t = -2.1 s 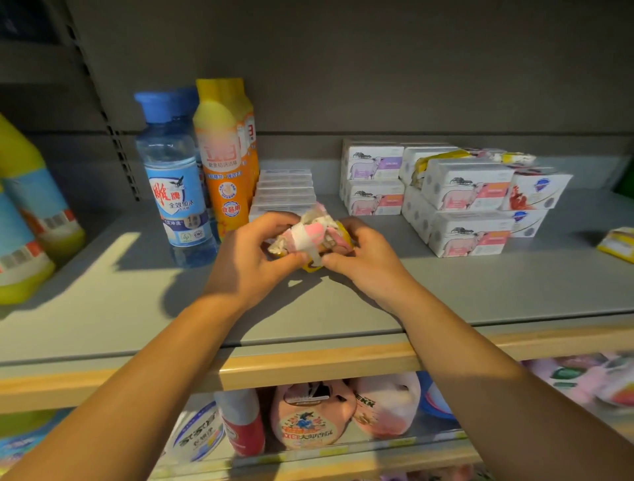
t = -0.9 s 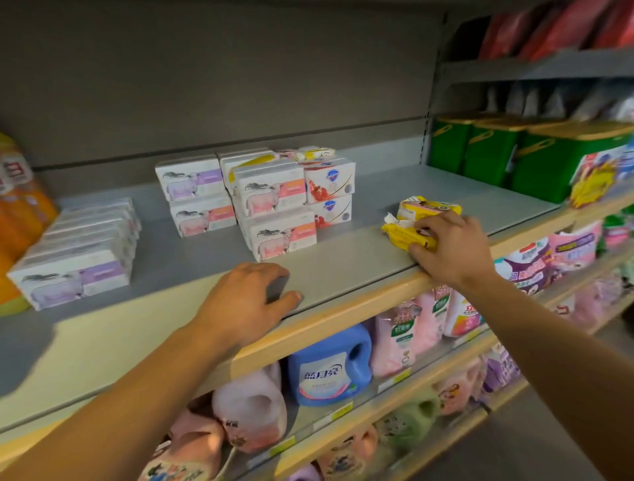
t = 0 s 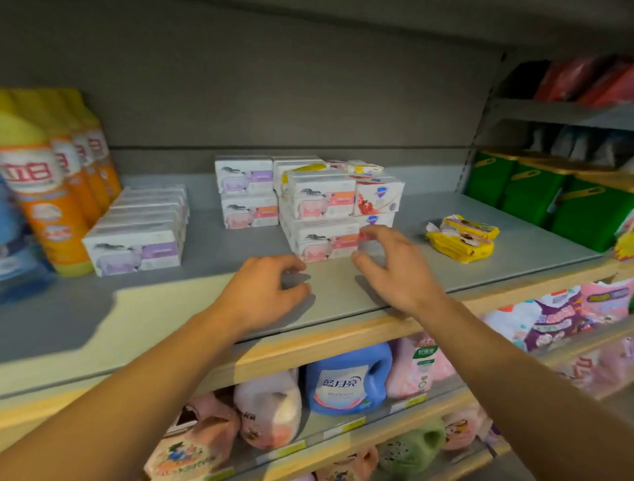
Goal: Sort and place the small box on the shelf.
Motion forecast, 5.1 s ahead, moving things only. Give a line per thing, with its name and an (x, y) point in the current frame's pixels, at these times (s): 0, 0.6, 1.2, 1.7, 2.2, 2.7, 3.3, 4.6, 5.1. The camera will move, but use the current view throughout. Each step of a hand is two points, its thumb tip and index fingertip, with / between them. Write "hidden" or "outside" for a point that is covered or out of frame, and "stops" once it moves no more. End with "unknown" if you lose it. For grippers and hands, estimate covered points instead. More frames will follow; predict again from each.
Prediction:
white and pink soap box: (250, 211) (239, 211) (231, 213) (150, 281) (145, 272) (139, 263) (125, 262) (95, 184) (94, 184)
left hand: (307, 287)/(305, 267) (156, 286)/(139, 295) (152, 282)/(140, 294) (142, 277)/(147, 256) (115, 253)/(134, 261) (122, 258)/(133, 256) (132, 270)/(121, 237) (122, 299)/(117, 291) (124, 298)/(123, 287)
right hand: (355, 254)/(361, 229) (226, 221)/(238, 199) (230, 223)/(233, 200) (146, 277)/(133, 247) (178, 252)/(176, 236) (171, 252)/(176, 243) (179, 272)/(180, 231) (151, 179)/(155, 157) (196, 172)/(207, 155)

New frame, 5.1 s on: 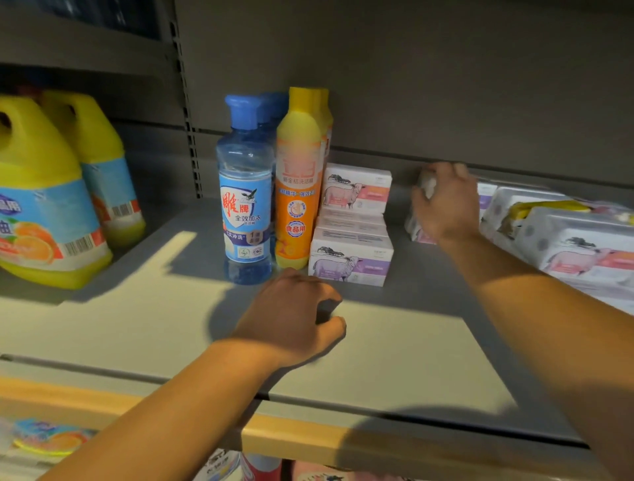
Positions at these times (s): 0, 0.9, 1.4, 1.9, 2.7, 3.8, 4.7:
white and purple soap box: (466, 196) (426, 208) (374, 291) (378, 306) (383, 288) (360, 206) (363, 198)
white and pink soap box: (421, 231) (421, 231) (421, 231) (421, 231) (421, 231) (421, 231) (434, 225)
left hand: (346, 315)/(338, 299) (348, 285)/(339, 269) (340, 274)/(352, 267) (342, 267)/(348, 283) (341, 276)/(346, 242) (356, 315)/(352, 296) (353, 318)/(342, 308)
right hand: (417, 187)/(429, 170) (430, 216)/(432, 174) (378, 276)/(383, 230) (406, 286)/(386, 286) (388, 299)/(415, 251) (373, 208)/(381, 175) (426, 211)/(439, 191)

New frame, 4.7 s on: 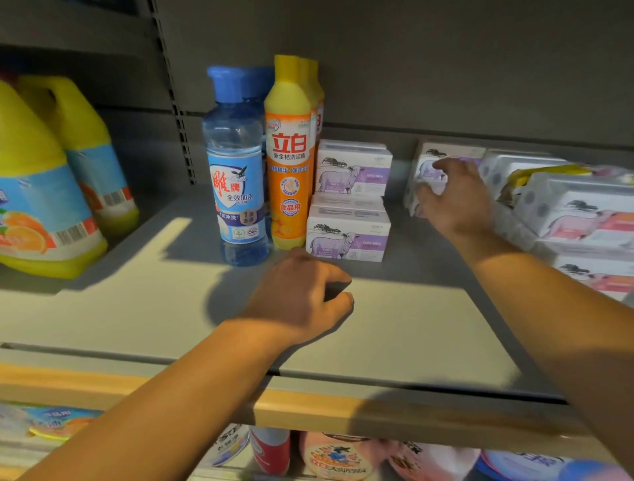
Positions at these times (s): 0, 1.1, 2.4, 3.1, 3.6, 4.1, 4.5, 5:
white and pink soap box: (432, 196) (421, 273) (388, 282) (398, 273) (371, 250) (394, 284) (416, 276) (392, 249)
left hand: (352, 292)/(341, 284) (358, 278)/(350, 244) (333, 235)/(349, 263) (351, 262)/(345, 233) (345, 262)/(358, 245) (365, 290)/(372, 245) (362, 261)/(352, 211) (350, 258)/(339, 222)
right hand: (423, 184)/(437, 163) (422, 266)/(410, 226) (414, 241)/(386, 263) (418, 241)/(406, 231) (392, 207)/(372, 220) (404, 222)/(386, 251) (415, 277)/(422, 233) (400, 250)/(397, 201)

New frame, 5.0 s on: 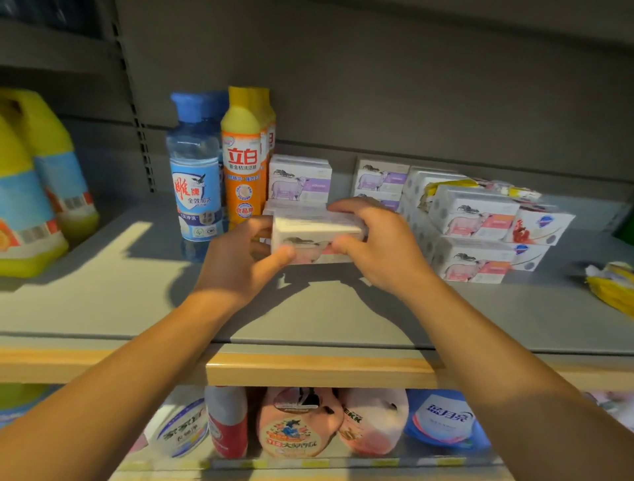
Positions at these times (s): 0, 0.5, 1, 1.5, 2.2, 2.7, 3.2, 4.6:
white and pink soap box: (317, 236) (302, 186) stops
white and purple soap box: (381, 178) (381, 178) (381, 178) (381, 178) (370, 174) (368, 175) (341, 203) (316, 250)
left hand: (293, 250)/(284, 221) (304, 285)/(295, 275) (302, 281)/(298, 269) (302, 282)/(299, 268) (302, 266)/(293, 268) (294, 260)/(293, 260) (293, 236)/(294, 230) (284, 215)/(307, 252)
right hand: (332, 242)/(329, 204) (316, 190)/(317, 166) (307, 196)/(309, 166) (308, 189)/(309, 159) (361, 184)/(371, 158) (368, 184)/(373, 160) (340, 206)/(340, 175) (352, 233)/(333, 255)

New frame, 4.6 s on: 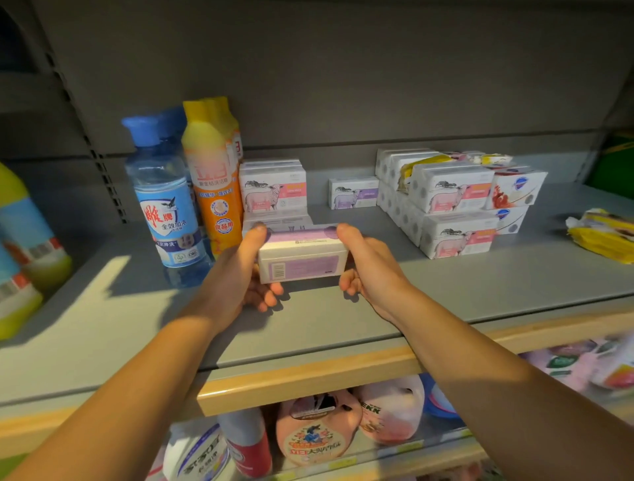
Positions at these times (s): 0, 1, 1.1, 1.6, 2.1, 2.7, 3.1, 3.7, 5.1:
white and purple soap box: (302, 253) (310, 249) (309, 246) (327, 200) (275, 198) (270, 197) (269, 197) (271, 197) (274, 197)
white and purple soap box: (354, 193) (354, 193) (354, 193) (354, 193) (354, 193) (354, 193) (354, 193) (354, 193) (341, 243)
left hand: (263, 224)/(294, 256) (290, 259)/(281, 221) (288, 258)/(279, 218) (294, 285)/(285, 266) (295, 296)/(289, 276) (295, 297)/(289, 275) (294, 298)/(290, 276) (294, 293)/(288, 275) (268, 266)/(273, 262)
right hand: (335, 228)/(321, 254) (325, 266)/(323, 222) (322, 265)/(323, 224) (344, 215)/(347, 178) (291, 195)/(289, 171) (286, 195)/(285, 171) (284, 194)/(281, 171) (285, 192)/(288, 163) (335, 256)/(331, 224)

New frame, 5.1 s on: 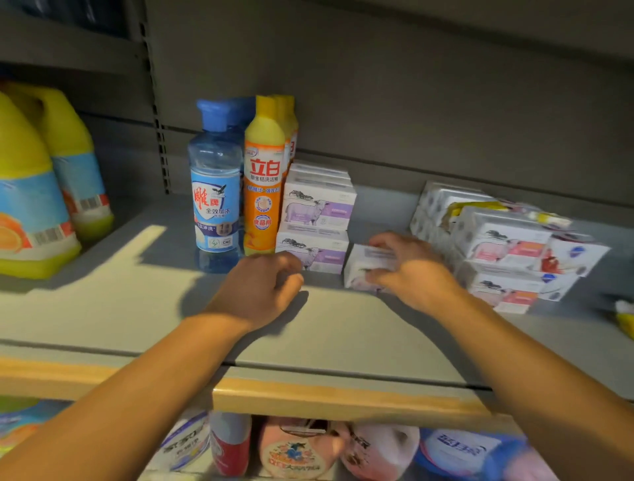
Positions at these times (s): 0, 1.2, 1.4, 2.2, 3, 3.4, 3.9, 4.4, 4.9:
white and purple soap box: (374, 269) (342, 289) (337, 281) (342, 286) (358, 252) (322, 216) (317, 213) (316, 214) (321, 215)
left hand: (297, 273)/(302, 270) (321, 308)/(322, 259) (312, 265)/(315, 275) (313, 280)/(322, 256) (297, 300)/(289, 291) (298, 306)/(274, 314) (296, 305)/(272, 313) (296, 306)/(275, 312) (351, 300)/(353, 284)
right hand: (364, 280)/(367, 246) (370, 279)/(366, 259) (367, 274)/(357, 271) (354, 301)/(371, 247) (369, 260)/(380, 226) (334, 220)/(341, 193) (327, 217)/(331, 190) (328, 216)/(336, 186) (431, 290)/(442, 262)

